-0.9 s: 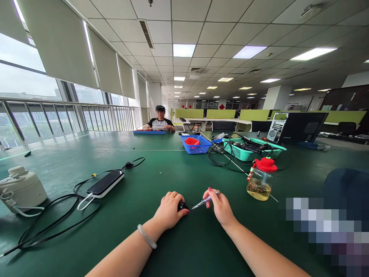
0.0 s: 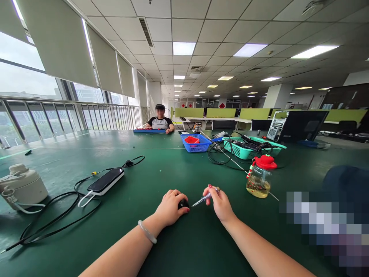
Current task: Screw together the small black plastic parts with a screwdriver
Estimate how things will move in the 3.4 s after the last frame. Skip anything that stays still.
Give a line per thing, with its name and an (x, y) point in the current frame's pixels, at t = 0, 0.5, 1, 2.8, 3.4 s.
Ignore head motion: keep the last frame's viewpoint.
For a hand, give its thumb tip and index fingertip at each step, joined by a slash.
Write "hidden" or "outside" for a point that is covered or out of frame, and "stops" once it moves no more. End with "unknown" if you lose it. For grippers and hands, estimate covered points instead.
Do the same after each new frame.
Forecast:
small black plastic housing: (184, 205) (185, 203) (187, 205) (78, 238) (79, 233)
flat black plastic cover: hidden hidden (185, 200) hidden (72, 227)

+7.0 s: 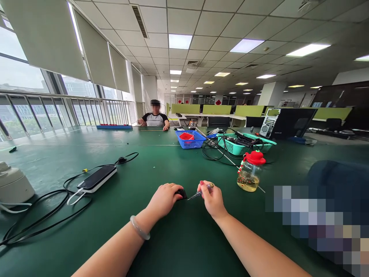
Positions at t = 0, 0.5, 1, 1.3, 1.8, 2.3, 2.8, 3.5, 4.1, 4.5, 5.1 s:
small clear-handled screwdriver: (199, 193) (191, 202) (183, 218) (183, 222) (186, 218) (188, 215) (191, 208) (196, 197) (189, 219) (190, 214) (197, 196)
left hand: (181, 195)/(184, 190) (178, 204)/(181, 192) stops
right hand: (201, 181)/(199, 194) (189, 198)/(189, 206) (178, 221)/(180, 222) (178, 226)/(180, 225) (181, 217)/(183, 220) (182, 214)/(183, 219) (184, 206)/(187, 211) (191, 188)/(196, 200) (181, 215)/(182, 218) (183, 208)/(184, 213) (193, 188)/(194, 198)

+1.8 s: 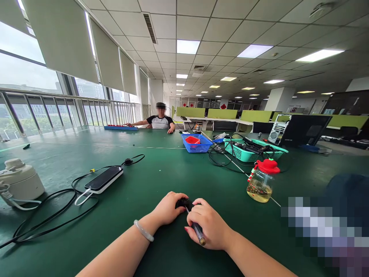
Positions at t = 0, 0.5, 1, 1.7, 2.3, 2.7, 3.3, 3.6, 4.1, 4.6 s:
small clear-handled screwdriver: (195, 227) (197, 224) (200, 217) (205, 205) (198, 229) (199, 223) (207, 204) (208, 201) (211, 196) (205, 203)
right hand: (190, 226)/(191, 230) (190, 223)/(192, 228) (193, 214)/(197, 220) (201, 195)/(205, 208) (189, 223)/(190, 227) (192, 216)/(193, 222) (202, 195)/(203, 206) (207, 189)/(207, 202) (209, 186)/(209, 199) (198, 194)/(204, 206)

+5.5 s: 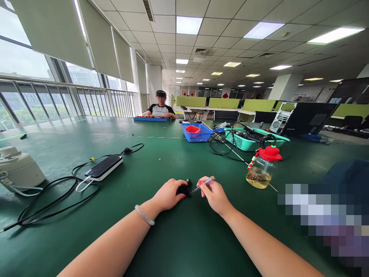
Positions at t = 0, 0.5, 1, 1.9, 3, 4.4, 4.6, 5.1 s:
small clear-handled screwdriver: (202, 185) (201, 185) (198, 187) (188, 195) (198, 183) (202, 179) (202, 179) (199, 181)
left hand: (184, 196)/(187, 185) (184, 196)/(187, 185) (184, 196)/(187, 186) (185, 196)/(188, 185) (185, 195)/(187, 185) (186, 194)/(188, 176) (183, 194)/(185, 175) (186, 194)/(186, 180)
right hand: (199, 181)/(198, 188) (199, 183)/(202, 171) (200, 188)/(194, 178) (191, 195)/(182, 194) (200, 181)/(198, 176) (206, 176)/(206, 173) (205, 177)/(205, 174) (203, 178)/(203, 175)

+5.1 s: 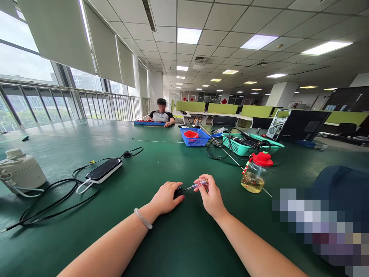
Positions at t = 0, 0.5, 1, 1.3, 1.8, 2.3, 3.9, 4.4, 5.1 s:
small clear-handled screwdriver: (196, 185) (199, 194) stops
small black plastic housing: (178, 193) (180, 196) (166, 200) (98, 208) (65, 225) stops
flat black plastic cover: (178, 190) (180, 194) hidden hidden hidden (55, 218) hidden hidden (66, 220)
left hand: (183, 197)/(183, 184) (183, 197)/(185, 189) (168, 201)/(168, 198) (104, 207)/(106, 203) unknown

